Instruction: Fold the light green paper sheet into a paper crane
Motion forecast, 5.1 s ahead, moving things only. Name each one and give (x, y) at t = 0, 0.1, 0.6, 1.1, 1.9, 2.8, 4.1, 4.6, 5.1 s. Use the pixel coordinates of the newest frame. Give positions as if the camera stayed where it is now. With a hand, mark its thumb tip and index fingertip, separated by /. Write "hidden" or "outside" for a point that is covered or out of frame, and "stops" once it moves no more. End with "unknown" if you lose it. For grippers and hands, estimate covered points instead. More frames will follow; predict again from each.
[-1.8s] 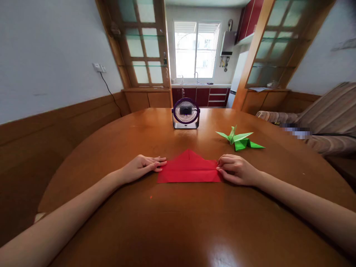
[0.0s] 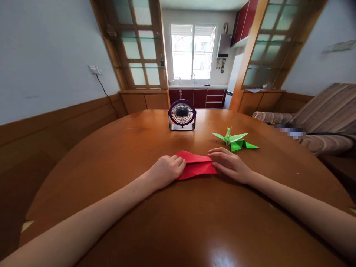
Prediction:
red folded paper: (188, 165) (188, 163) (189, 165) (192, 164) hidden (193, 156) stops
left hand: (182, 165)/(182, 165) (182, 164)/(181, 163) (183, 165)/(185, 162) (184, 164)/(187, 161) (187, 164)/(186, 163) (195, 177)/(197, 171) (204, 174)/(197, 172) stops
right hand: (216, 165)/(208, 158) (217, 161)/(210, 154) (212, 164)/(204, 161) (208, 156)/(210, 149) unknown

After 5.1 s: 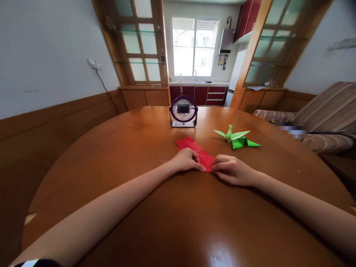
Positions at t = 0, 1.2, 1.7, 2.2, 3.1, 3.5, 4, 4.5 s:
red folded paper: (196, 151) (197, 151) (196, 156) (191, 163) (186, 154) stops
left hand: (206, 171)/(196, 167) (199, 166)/(199, 163) (191, 160)/(193, 153) (177, 160)/(181, 164) (178, 176)/(183, 171) (181, 169)/(176, 172) (181, 170)/(175, 167) (179, 171)/(174, 164)
right hand: (216, 173)/(210, 174) (219, 178)/(213, 178) (218, 183)/(208, 175) (213, 167)/(204, 161) (196, 167)/(189, 166) (189, 172)/(191, 172) (187, 167)/(194, 168) (194, 173)/(185, 173)

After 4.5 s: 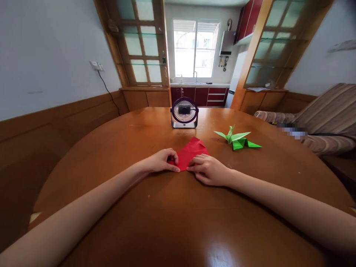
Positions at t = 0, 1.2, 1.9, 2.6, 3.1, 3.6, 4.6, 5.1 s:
left hand: (181, 172)/(176, 165) (188, 170)/(188, 162) (184, 164)/(185, 158) (171, 159)/(172, 163) (167, 171)/(173, 165) (168, 171)/(175, 165) (170, 159)/(167, 152) (167, 159)/(162, 151)
right hand: (196, 174)/(186, 173) (192, 172)/(194, 168) (195, 175)/(194, 175) (211, 170)/(201, 163) (211, 175)/(203, 168) (210, 163)/(206, 164) (204, 157)/(208, 158) (205, 158)/(208, 150)

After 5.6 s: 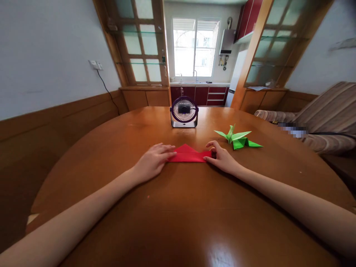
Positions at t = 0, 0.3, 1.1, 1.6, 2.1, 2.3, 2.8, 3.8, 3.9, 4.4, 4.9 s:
left hand: (170, 159)/(178, 155) (191, 180)/(193, 161) (180, 168)/(185, 160) unknown
right hand: (205, 157)/(207, 149) (205, 157)/(206, 149) (201, 169)/(192, 163) (211, 166)/(211, 171) (211, 163)/(216, 169) (208, 160)/(215, 166) (207, 160)/(204, 153) (211, 157)/(206, 156) (210, 162)/(203, 161) (212, 169)/(203, 168) (208, 166)/(208, 164)

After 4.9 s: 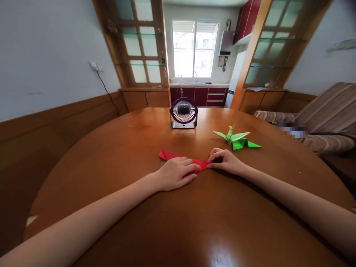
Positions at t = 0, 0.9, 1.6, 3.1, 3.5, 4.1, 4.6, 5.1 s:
red folded paper: (188, 161) (181, 160) (188, 166) (182, 167) (182, 167) (185, 164) stops
left hand: (197, 176)/(200, 172) (210, 183)/(207, 166) (189, 169)/(190, 169) (167, 156)/(165, 159) (169, 164)/(168, 159) (172, 170)/(176, 158) (170, 166)/(174, 146) (169, 160)/(175, 155)
right hand: (207, 167)/(208, 165) (210, 159)/(210, 160) (215, 170)/(205, 170) (214, 168)/(206, 167) stops

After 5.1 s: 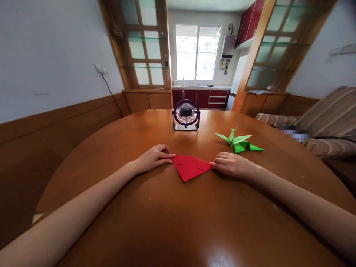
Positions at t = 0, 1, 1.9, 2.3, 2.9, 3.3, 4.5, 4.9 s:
red folded paper: (188, 166) (191, 153) (191, 152) (194, 148) (191, 153) (186, 161) (194, 169) (194, 169)
left hand: (171, 161)/(177, 157) (174, 156)/(178, 154) (186, 154)/(189, 150) (187, 148)/(190, 143) (182, 146)/(190, 141) (176, 154)/(184, 151) (192, 161)/(196, 155) (192, 166)/(196, 154)
right hand: (216, 168)/(210, 169) (212, 157)/(210, 154) (208, 154)/(207, 150) (200, 145)/(202, 139) (198, 153)/(199, 143) (199, 160)/(194, 153) (207, 168)/(200, 164) (207, 169)/(201, 166)

